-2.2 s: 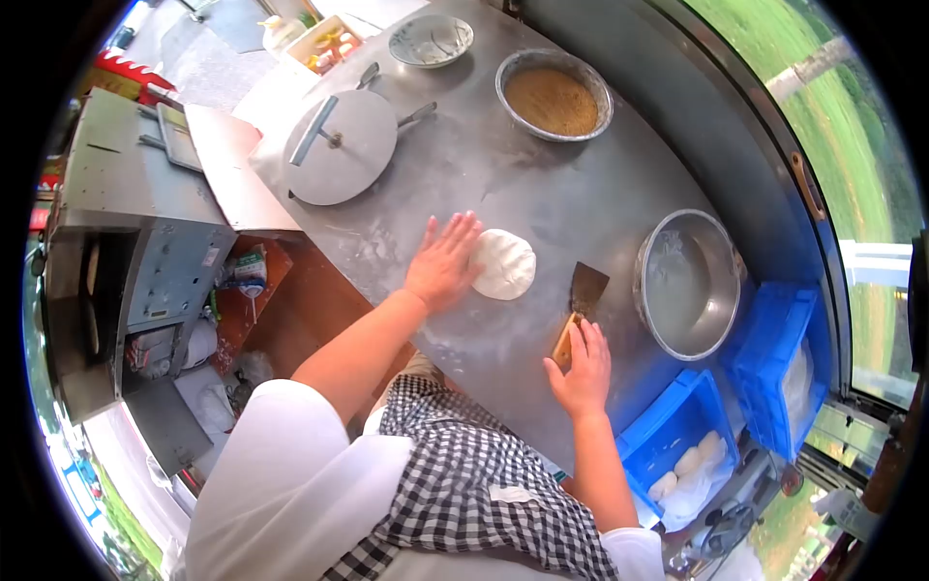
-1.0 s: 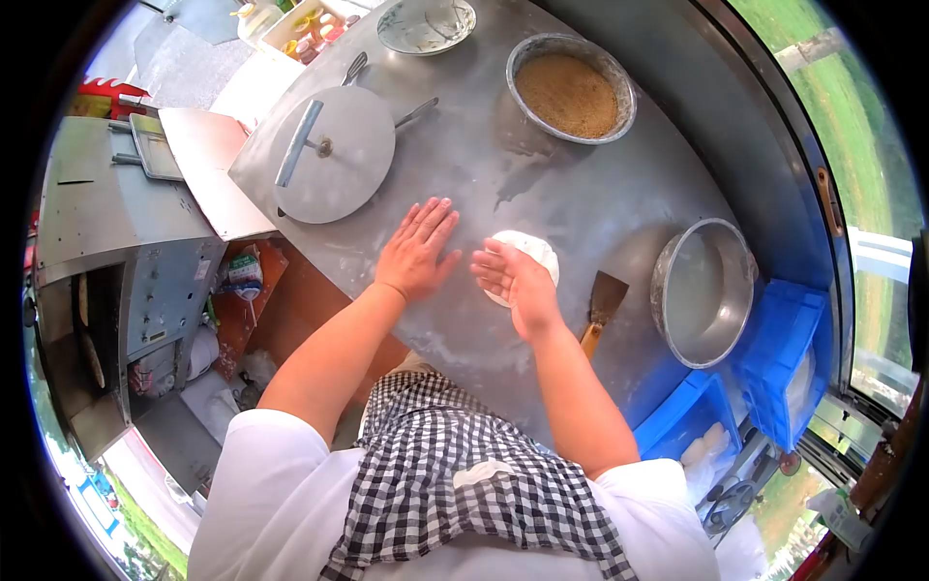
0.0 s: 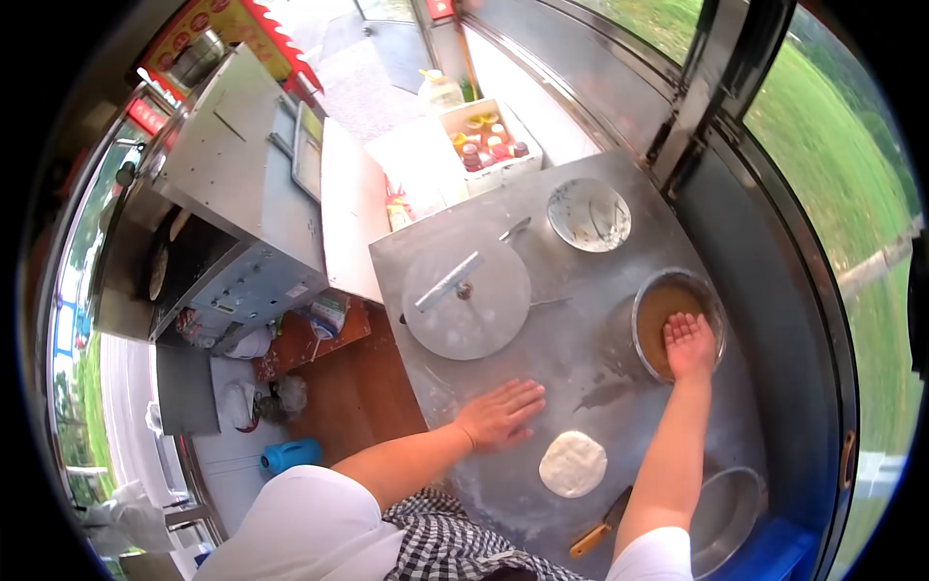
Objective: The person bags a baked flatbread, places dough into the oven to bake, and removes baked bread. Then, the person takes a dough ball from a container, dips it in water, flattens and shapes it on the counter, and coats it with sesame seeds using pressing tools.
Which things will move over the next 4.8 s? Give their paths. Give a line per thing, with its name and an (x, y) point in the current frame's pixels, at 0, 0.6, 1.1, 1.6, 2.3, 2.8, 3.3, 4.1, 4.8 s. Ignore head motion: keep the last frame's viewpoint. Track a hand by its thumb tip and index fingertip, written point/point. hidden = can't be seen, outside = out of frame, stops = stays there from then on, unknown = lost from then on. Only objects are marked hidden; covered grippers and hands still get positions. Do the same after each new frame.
left hand: (527, 429)/(540, 399) (530, 429)/(546, 402) (524, 429)/(538, 400) (528, 431)/(540, 402) (591, 462)/(608, 435) (587, 495)/(618, 469) (551, 503)/(581, 480) (504, 493)/(518, 488) (511, 468)/(524, 461)
right hand: (700, 314)/(686, 312) (636, 458)/(618, 451) (620, 448)/(600, 441) (612, 445)/(590, 435) (639, 486)/(615, 476) (643, 511)/(623, 501) (638, 482)/(621, 472) (541, 471)/(579, 442) (519, 482)/(557, 453)

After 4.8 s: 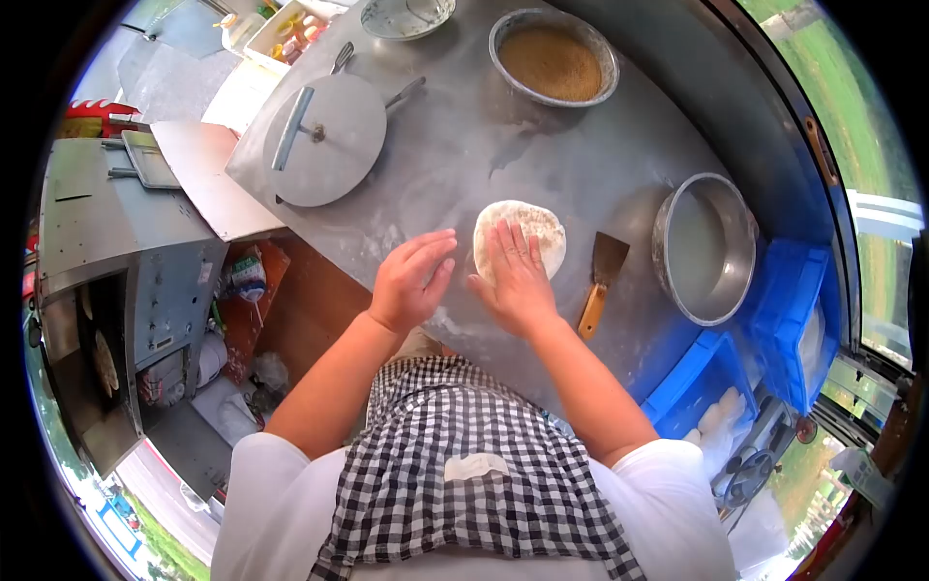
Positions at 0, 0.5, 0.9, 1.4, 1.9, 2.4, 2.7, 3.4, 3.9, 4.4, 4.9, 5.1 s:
left hand: (445, 255)/(452, 238) (528, 285)/(545, 248) (536, 334)/(561, 287) (551, 287)/(564, 240) (521, 273)/(530, 228) (509, 275)/(507, 224) (488, 244)/(496, 201) (378, 233)/(367, 197) (360, 213)/(351, 182) (373, 252)/(366, 225) (395, 249)/(389, 221) (363, 227)/(355, 200)
right hand: (473, 277)/(494, 226) (551, 277)/(560, 246) (598, 259)/(605, 238) (614, 251)/(611, 236) (590, 262)/(584, 249) (547, 251)/(529, 248) (528, 230)/(512, 229) (532, 195)/(513, 196) (661, 232)/(658, 220) (683, 244)/(684, 242) (540, 244)/(536, 228) (579, 251)/(578, 233)

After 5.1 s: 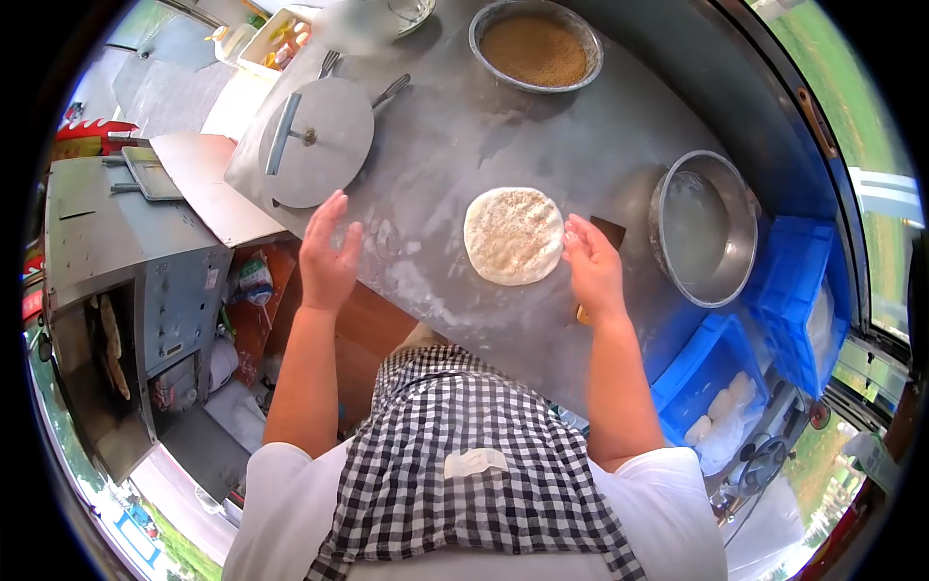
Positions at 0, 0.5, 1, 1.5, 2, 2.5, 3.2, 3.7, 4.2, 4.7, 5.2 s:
round metal press with T-handle: (318, 142) (317, 140) (349, 141) (524, 237) (521, 237) (519, 236) (522, 230) (519, 230) (517, 228) (512, 240) (513, 241)
metal scraper with wooden handle: (602, 261) (634, 291) stops
left hand: (353, 224)/(344, 198) (286, 144)/(269, 135) (326, 141)/(314, 138) (525, 246)/(522, 230) (530, 206)/(535, 175) (526, 218)/(530, 177) (527, 218)/(527, 173) (519, 216)/(521, 171) (509, 227)/(510, 179) (511, 258)/(506, 198) (510, 261)/(511, 205)
right hand: (570, 235)/(570, 218) (613, 301)/(627, 282) (621, 300)/(634, 286) (607, 283)/(619, 267) (557, 231)/(569, 201) (537, 225)/(556, 188) (537, 218)/(555, 182) (538, 219)/(560, 182) (536, 224)/(560, 183) (533, 237)/(555, 202) (532, 234)/(551, 198)

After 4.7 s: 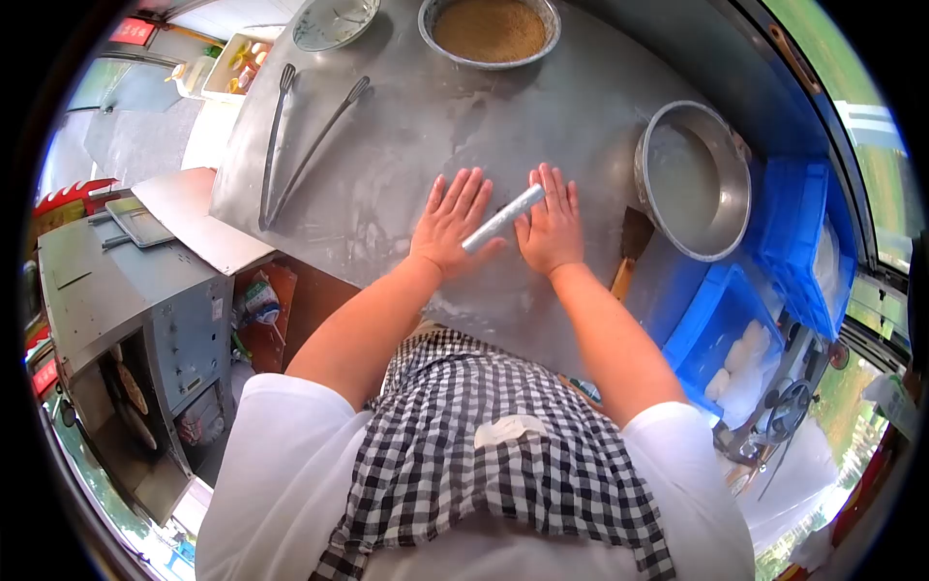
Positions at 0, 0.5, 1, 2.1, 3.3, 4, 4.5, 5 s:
round metal press with T-handle: (499, 221) (500, 222) (498, 209) (496, 205) (498, 213) (501, 214) (489, 223) (363, 124)
left hand: (500, 240)/(485, 181) (499, 244)/(491, 187) (493, 200)/(475, 152) (486, 206)/(473, 158) (492, 244)/(483, 193) (453, 210)/(436, 168) (508, 221)/(495, 204) (310, 115)/(303, 113)
right hand: (518, 215)/(535, 177) (517, 213)/(530, 173) (512, 196)/(523, 160) (518, 195)/(528, 154) (519, 199)/(538, 158) (517, 216)/(541, 177) (533, 218)/(558, 185) (583, 226)/(601, 203)

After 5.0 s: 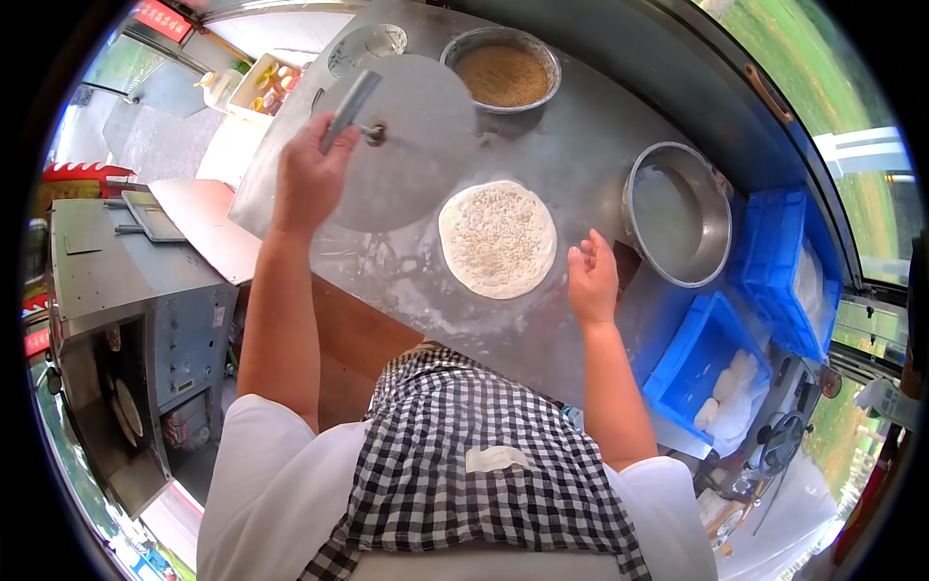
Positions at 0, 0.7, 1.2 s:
round metal press with T-handle: (395, 142) (315, 179) (309, 173)
left hand: (354, 127)/(347, 126) (297, 172)/(290, 172) (321, 187)/(302, 165)
right hand: (574, 252)/(591, 233) (538, 240)/(553, 236) (537, 240)/(545, 241)

